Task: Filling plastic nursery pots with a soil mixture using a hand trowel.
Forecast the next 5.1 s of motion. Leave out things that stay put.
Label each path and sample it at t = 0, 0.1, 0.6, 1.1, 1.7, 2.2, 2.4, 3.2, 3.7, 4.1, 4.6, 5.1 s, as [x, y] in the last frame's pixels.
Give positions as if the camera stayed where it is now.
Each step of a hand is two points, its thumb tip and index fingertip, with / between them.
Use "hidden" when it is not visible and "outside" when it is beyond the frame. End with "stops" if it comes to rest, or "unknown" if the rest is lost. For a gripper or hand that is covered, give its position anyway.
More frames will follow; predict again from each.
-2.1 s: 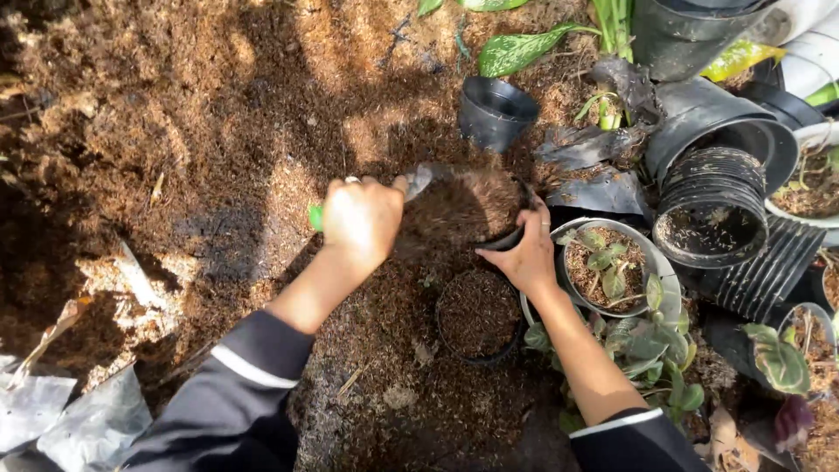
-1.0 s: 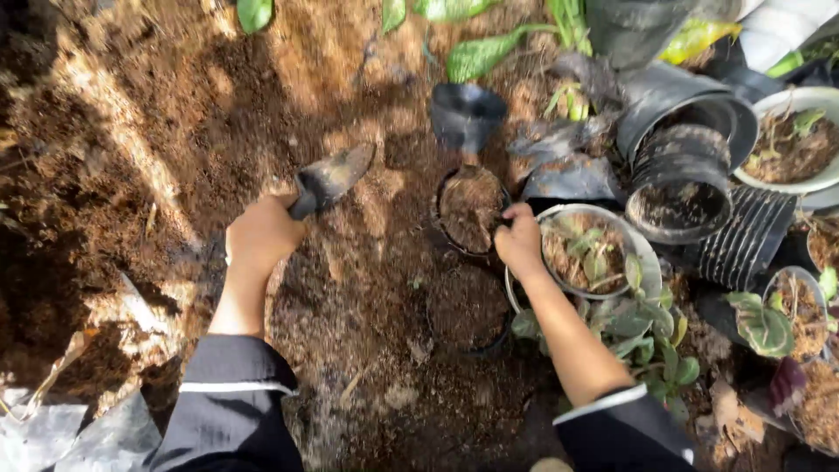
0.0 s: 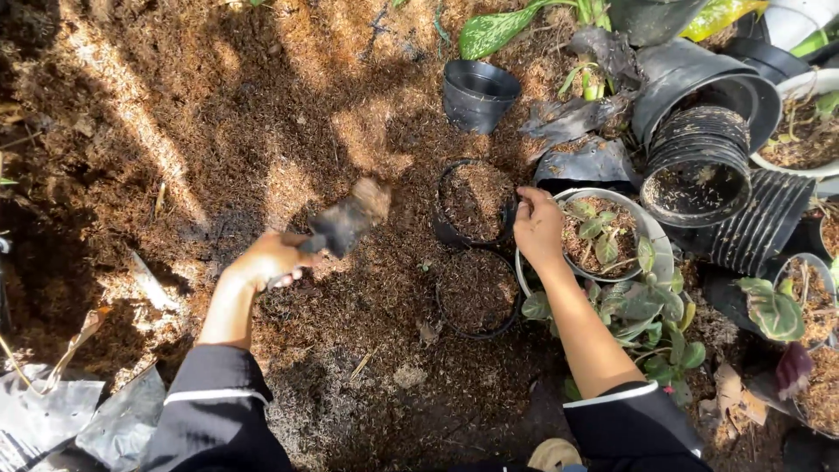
hand trowel with green-tipped handle: [328, 235] [332, 217] [370, 192] [331, 198] [383, 199] [406, 163] [362, 182] [345, 205] stops
small black plastic nursery pot: [475, 202] [475, 202] [475, 202] [475, 202] [475, 202] [475, 202] [478, 204] [632, 196] outside [791, 438] [786, 443] [781, 447]
small black plastic nursery pot: [477, 292] [477, 292] [477, 292] [477, 292] [477, 292] [477, 292] [477, 292] [440, 219] [674, 232] [770, 322] outside outside
left hand: [320, 261]/[322, 257] [320, 248]/[324, 232] [361, 226]/[356, 193] [334, 220]/[321, 203] [396, 207]/[394, 209] [381, 193]/[381, 153] [365, 207]/[347, 181] [399, 211]/[388, 226] [627, 211]/[621, 224] [732, 290]/[706, 302] outside [742, 440]/[719, 436]
right hand: [525, 203]/[520, 190] [521, 198]/[516, 186] [460, 218]/[469, 191] [486, 190]/[510, 175] [481, 203]/[472, 182] [522, 193]/[525, 178] [516, 208]/[515, 205] [653, 213]/[632, 221] outside outside outside outside

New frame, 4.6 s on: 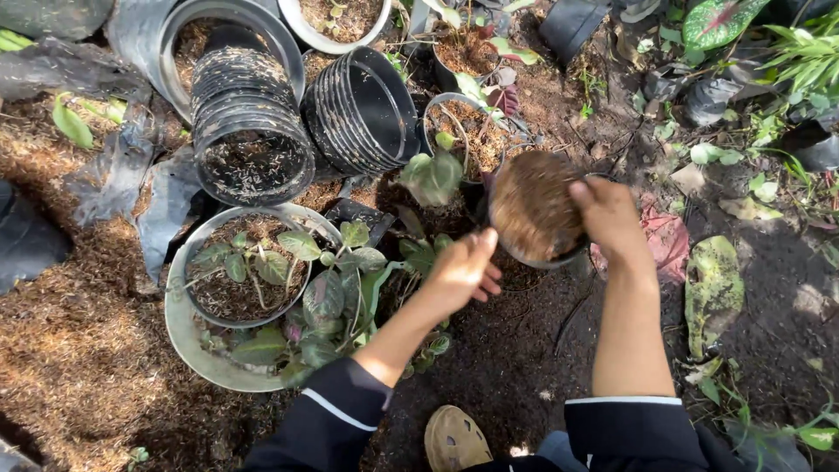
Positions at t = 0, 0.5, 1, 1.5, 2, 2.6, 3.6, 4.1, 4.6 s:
small black plastic nursery pot: [540, 208] [568, 173] [574, 183] [574, 183] hidden hidden hidden hidden hidden
small black plastic nursery pot: [24, 239] [24, 239] [24, 239] [24, 239] [24, 239] outside outside outside outside
left hand: [490, 232]/[497, 251] [495, 284]/[489, 289] [487, 284]/[457, 263] [21, 374]/[37, 347] outside outside outside outside outside
right hand: [571, 191]/[567, 189] [597, 179]/[593, 193] [573, 166]/[610, 155] [246, 213]/[248, 188] [13, 328]/outside outside outside outside outside

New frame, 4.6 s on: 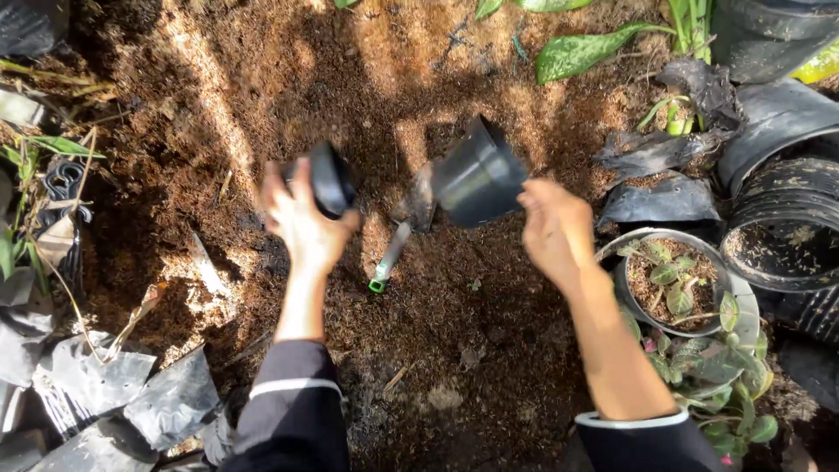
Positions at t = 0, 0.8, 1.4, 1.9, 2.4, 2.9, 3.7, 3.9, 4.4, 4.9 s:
hand trowel with green-tipped handle: [408, 226] [344, 106] [448, 150] [476, 211] [415, 200] [500, 231] [351, 248] [330, 290] [384, 276] [501, 236]
small black plastic nursery pot: [477, 174] [521, 229] [525, 232] [529, 231] [537, 249] [543, 265] [544, 271] [540, 272] [547, 270] [547, 270]
small black plastic nursery pot: [324, 182] [246, 240] stops
left hand: [352, 224]/[302, 162] [358, 150]/[327, 124] [414, 178]/[414, 167] [419, 232]/[451, 205] [403, 230]/[410, 204] [458, 229]/[465, 215] [329, 261]/[319, 260] [306, 301]/[300, 308] [389, 289]/[386, 272] [441, 270]/[472, 239]
right hand: [529, 194]/[519, 190] [513, 235]/[563, 173] [518, 228]/[574, 186] [519, 240]/[570, 187] [514, 279]/[580, 234] [517, 303]/[591, 264] [564, 303]/[582, 272] [561, 299]/[578, 267] [568, 292]/[604, 250] [562, 281]/[595, 241]

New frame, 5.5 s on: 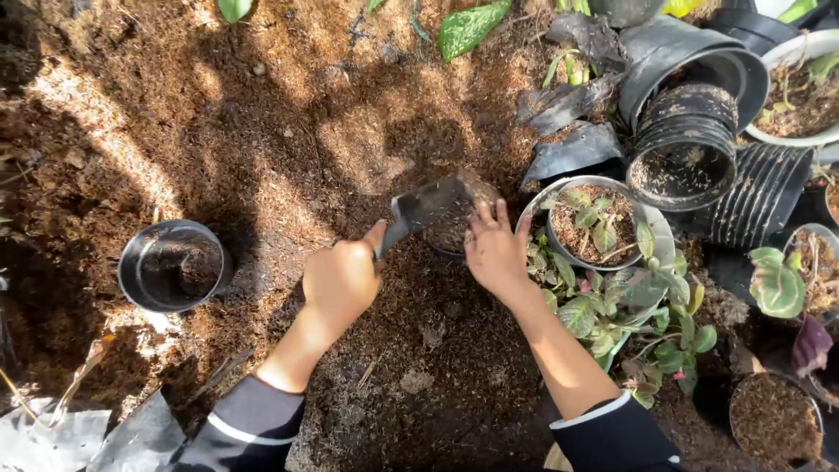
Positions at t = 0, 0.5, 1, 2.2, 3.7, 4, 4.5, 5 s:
hand trowel with green-tipped handle: [409, 215] [362, 190] [344, 185] [335, 184] [328, 280] [348, 289] [320, 287] [323, 276]
small black plastic nursery pot: [174, 265] [174, 265] [174, 265] [387, 291] [401, 294] [408, 303] [428, 323] [413, 303]
left hand: [360, 249]/[374, 219] [355, 236]/[341, 205] [343, 234]/[329, 206] [333, 253]/[323, 246] [281, 312]/[285, 309] [325, 289]/[305, 288] [301, 315]/[301, 310] [322, 301]/[319, 291]
right hand: [475, 233]/[476, 218] [467, 212]/[463, 197] [431, 241]/[441, 202] [382, 343]/[423, 249] [382, 326]/[442, 261] [396, 342]/[443, 284] [424, 361]/[454, 328] [417, 352]/[445, 304]

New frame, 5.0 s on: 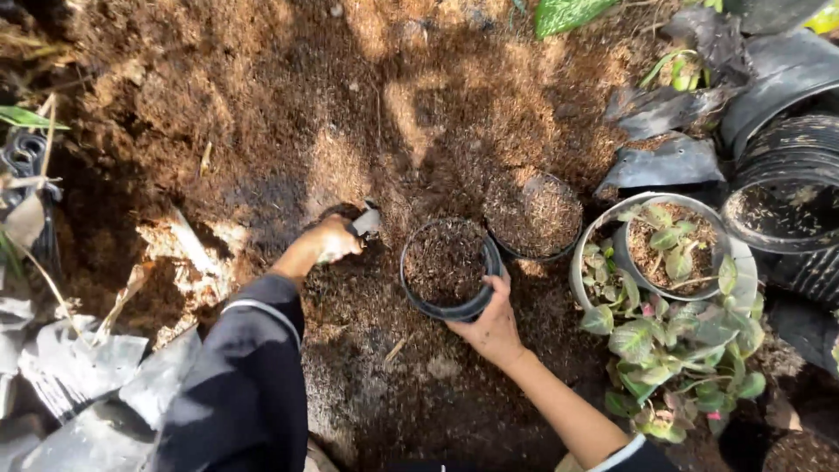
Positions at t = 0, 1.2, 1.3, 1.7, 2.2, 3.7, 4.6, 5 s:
hand trowel with green-tipped handle: [361, 226] [387, 210] [386, 208] [387, 202] [371, 180] [393, 210] [392, 187] [362, 202]
left hand: [357, 251]/[353, 240] [381, 233]/[379, 216] [388, 232]/[387, 215] [379, 233]/[379, 209] [354, 206]/[357, 194] [388, 231]/[393, 208] [366, 226]/[367, 195] [387, 225]/[370, 207]
right hand: [447, 319]/[486, 276] [404, 322]/[424, 261] [406, 322]/[427, 265] [415, 302]/[431, 261] [409, 294]/[423, 252] [409, 294]/[423, 264] [436, 259]/[445, 226] [557, 233]/[574, 228]

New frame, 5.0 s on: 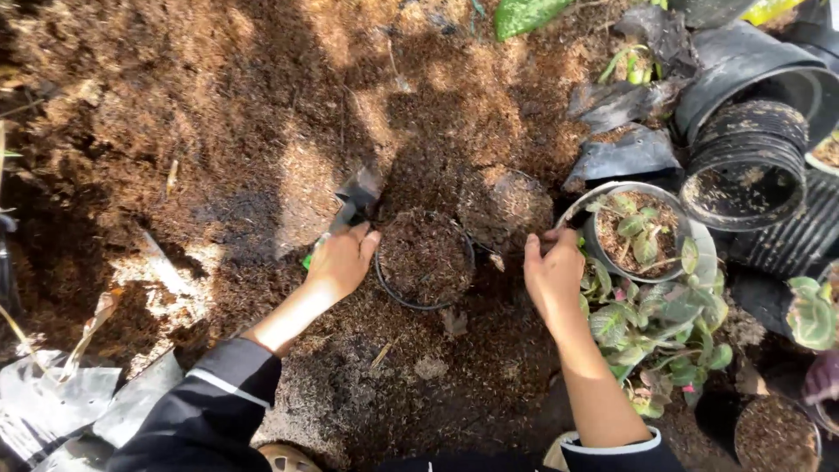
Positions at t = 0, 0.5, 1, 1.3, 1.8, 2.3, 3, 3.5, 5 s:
hand trowel with green-tipped handle: [347, 214] [392, 234] stops
small black plastic nursery pot: [505, 212] [512, 232] [671, 204] [704, 217] outside outside outside outside outside
small black plastic nursery pot: [425, 260] [421, 238] [500, 171] [562, 157] [824, 228] outside outside outside outside
left hand: [373, 234]/[355, 218] [373, 223]/[369, 209] [420, 165]/[416, 190] [465, 147]/[469, 171] [675, 195]/[678, 210] [806, 248]/[805, 263] outside outside [823, 439]/[786, 384]
right hand: [537, 233]/[554, 227] [551, 260]/[569, 244] [714, 266]/[695, 244] [747, 262]/[725, 238] outside outside outside outside outside

